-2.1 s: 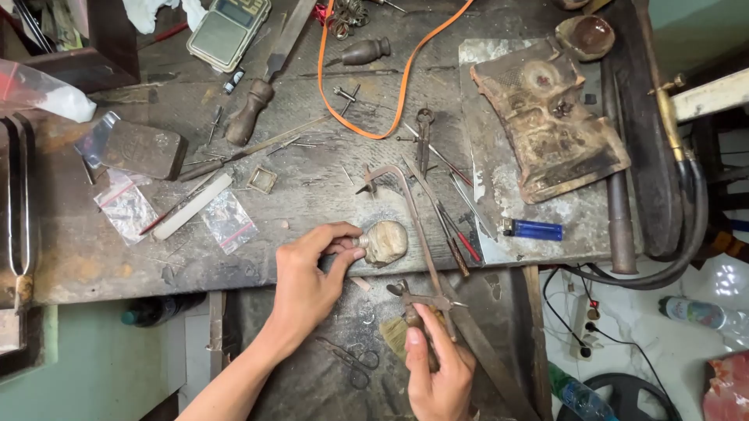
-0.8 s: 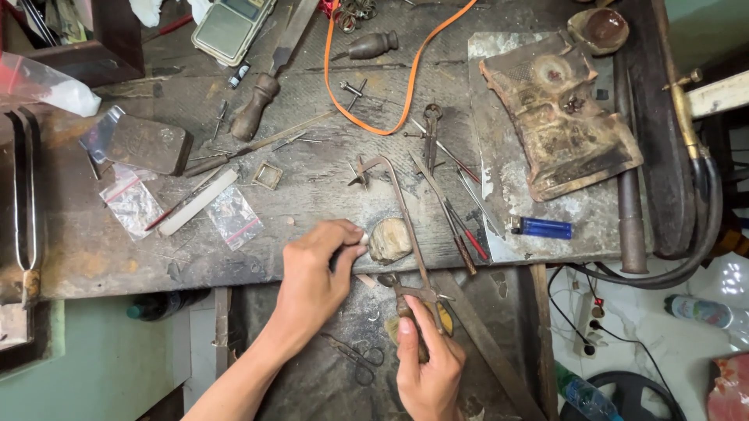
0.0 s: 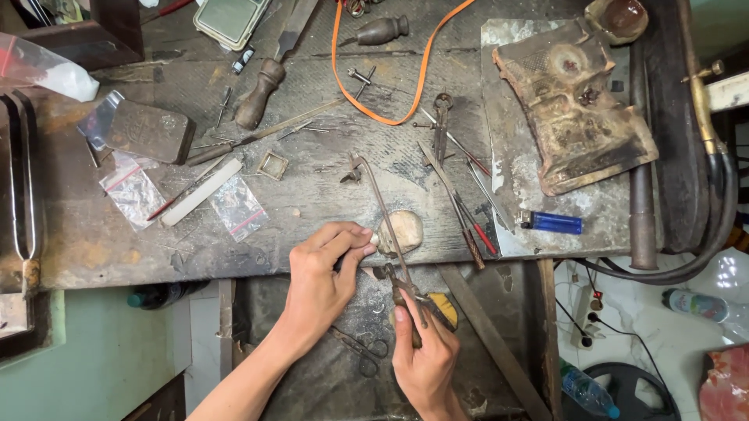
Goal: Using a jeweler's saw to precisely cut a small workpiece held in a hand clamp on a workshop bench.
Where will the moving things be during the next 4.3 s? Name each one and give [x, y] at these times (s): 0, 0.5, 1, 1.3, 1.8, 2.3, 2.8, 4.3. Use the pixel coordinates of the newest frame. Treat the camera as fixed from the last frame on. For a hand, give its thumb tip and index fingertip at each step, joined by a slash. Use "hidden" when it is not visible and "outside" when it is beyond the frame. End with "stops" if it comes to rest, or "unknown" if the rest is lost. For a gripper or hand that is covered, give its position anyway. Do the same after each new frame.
jeweler's saw: [398, 253] [397, 252] [385, 258] [387, 259] [399, 289] [387, 258] [400, 290] [395, 278]
right hand: [398, 312]/[402, 292] [397, 310]/[400, 290] [394, 315]/[398, 297] [394, 317]/[396, 307] [409, 348]/[412, 338] [400, 317]/[398, 301] [413, 349]/[411, 338] [411, 338]/[410, 332]

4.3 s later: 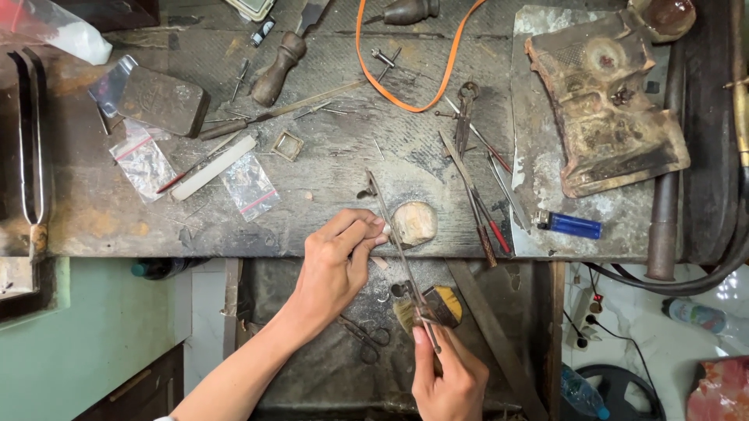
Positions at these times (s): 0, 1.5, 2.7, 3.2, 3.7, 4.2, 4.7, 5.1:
jeweler's saw: [406, 270] [402, 252] [407, 272] [401, 257] [411, 275] [404, 259] [407, 272] [407, 277]
right hand: [418, 332]/[418, 325] [412, 316]/[413, 295] [418, 336]/[419, 319] [412, 320]/[414, 298] [419, 336]/[420, 318] [412, 321]/[411, 308] [418, 337]/[418, 325] [420, 341]/[425, 316]

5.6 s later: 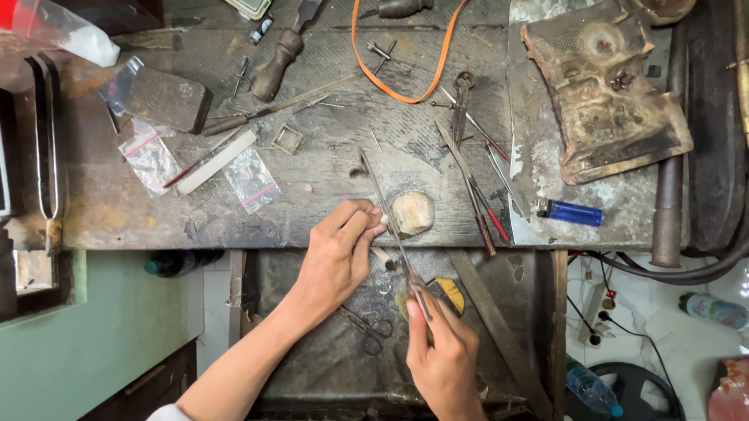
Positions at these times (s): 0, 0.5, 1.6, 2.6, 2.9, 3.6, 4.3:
jeweler's saw: [400, 246] [409, 266] [405, 254] [409, 264] [408, 264] [400, 245] [405, 260]
right hand: [410, 307]/[413, 288] [419, 327]/[422, 314] [417, 316]/[416, 307] [420, 327]/[422, 318] [419, 325]/[421, 310] [410, 307]/[408, 289] [417, 321]/[418, 310]

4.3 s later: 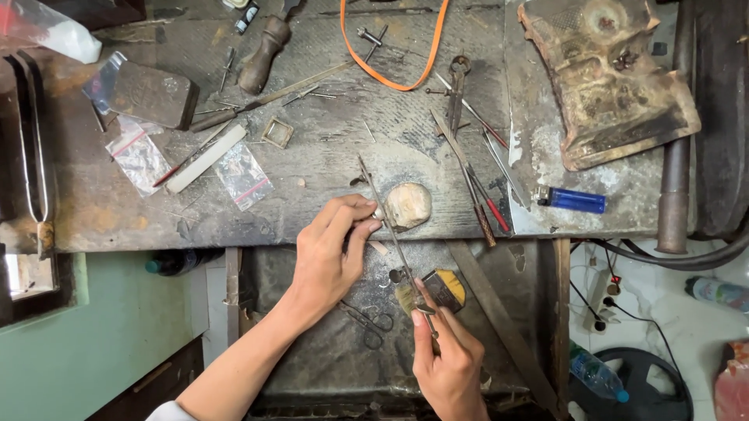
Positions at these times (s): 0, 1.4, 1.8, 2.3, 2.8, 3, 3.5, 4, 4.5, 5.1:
right hand: [414, 316]/[416, 305] [413, 311]/[413, 304] [414, 309]/[415, 306] [414, 313]/[415, 292] [409, 309]/[409, 286] [418, 321]/[418, 299] [416, 320]/[417, 304] [409, 304]/[408, 296] [417, 319]/[417, 308] [417, 321]/[417, 304]

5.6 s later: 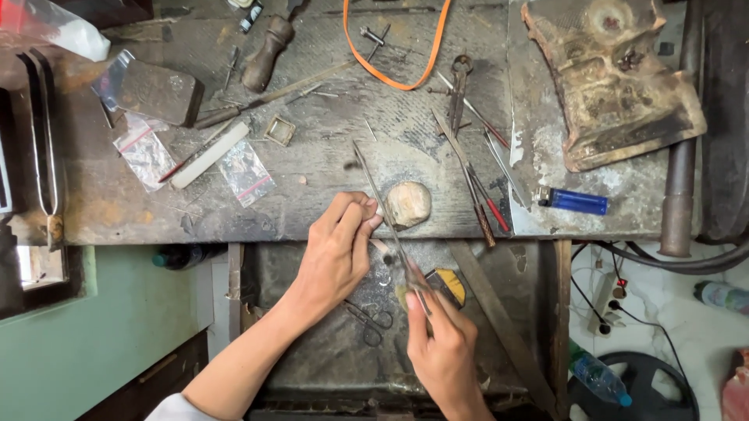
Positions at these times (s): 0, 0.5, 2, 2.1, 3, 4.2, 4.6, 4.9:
jeweler's saw: [396, 239] [404, 253] [403, 253] [404, 250] [398, 239] [405, 252] [474, 241] [492, 246]
left hand: [371, 214]/[367, 225] [375, 218]/[372, 216] [372, 218]/[370, 216] [372, 218]/[371, 210] [371, 214]/[367, 225] [372, 214]/[368, 225] [372, 216]/[369, 212] [373, 218]/[370, 202]
right hand: [408, 298]/[408, 275] [417, 314]/[416, 303] [415, 313]/[415, 310] [414, 313]/[416, 310] [410, 305]/[410, 289] [413, 316]/[414, 298] [453, 313]/[463, 290] [463, 314]/[476, 291]

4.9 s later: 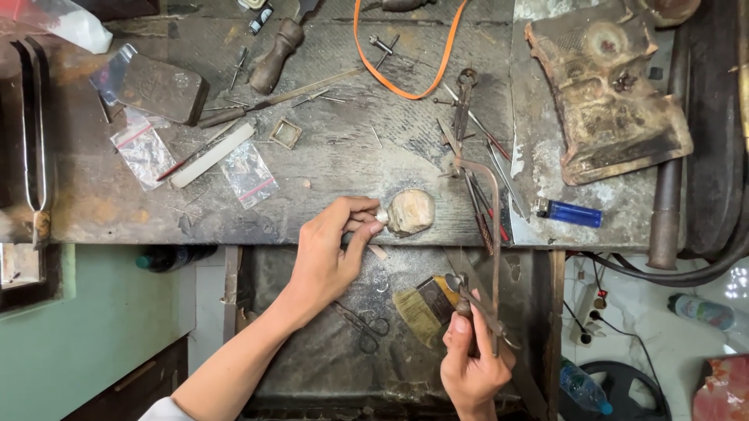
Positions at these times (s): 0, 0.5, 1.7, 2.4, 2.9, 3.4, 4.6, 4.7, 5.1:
jeweler's saw: [491, 255] [493, 257] [486, 255] [469, 257] [460, 253] [443, 262] [473, 252] [475, 252] [496, 252]
small silver ring: [382, 216] [383, 217] [359, 216] [359, 216] [359, 216] [359, 216] hidden hidden [407, 211]
flat white stick: [212, 156] [212, 156] [212, 156] [212, 156] [311, 220] [380, 310] [236, 180] stops
left hand: [377, 225]/[375, 209] [379, 227]/[371, 203] [367, 290]/[378, 271] [214, 175]/[198, 147] [287, 239]/[303, 200] [381, 310]/[402, 287] [373, 246]/[373, 208] [371, 235]/[380, 215] [408, 220]/[408, 205]
right hand: [462, 322]/[475, 300] [461, 320]/[474, 298] [456, 326]/[471, 302] [440, 337]/[460, 309] [439, 330]/[453, 311] [431, 335]/[444, 315] [443, 328]/[452, 308] [446, 328]/[455, 309] [449, 329]/[485, 293]

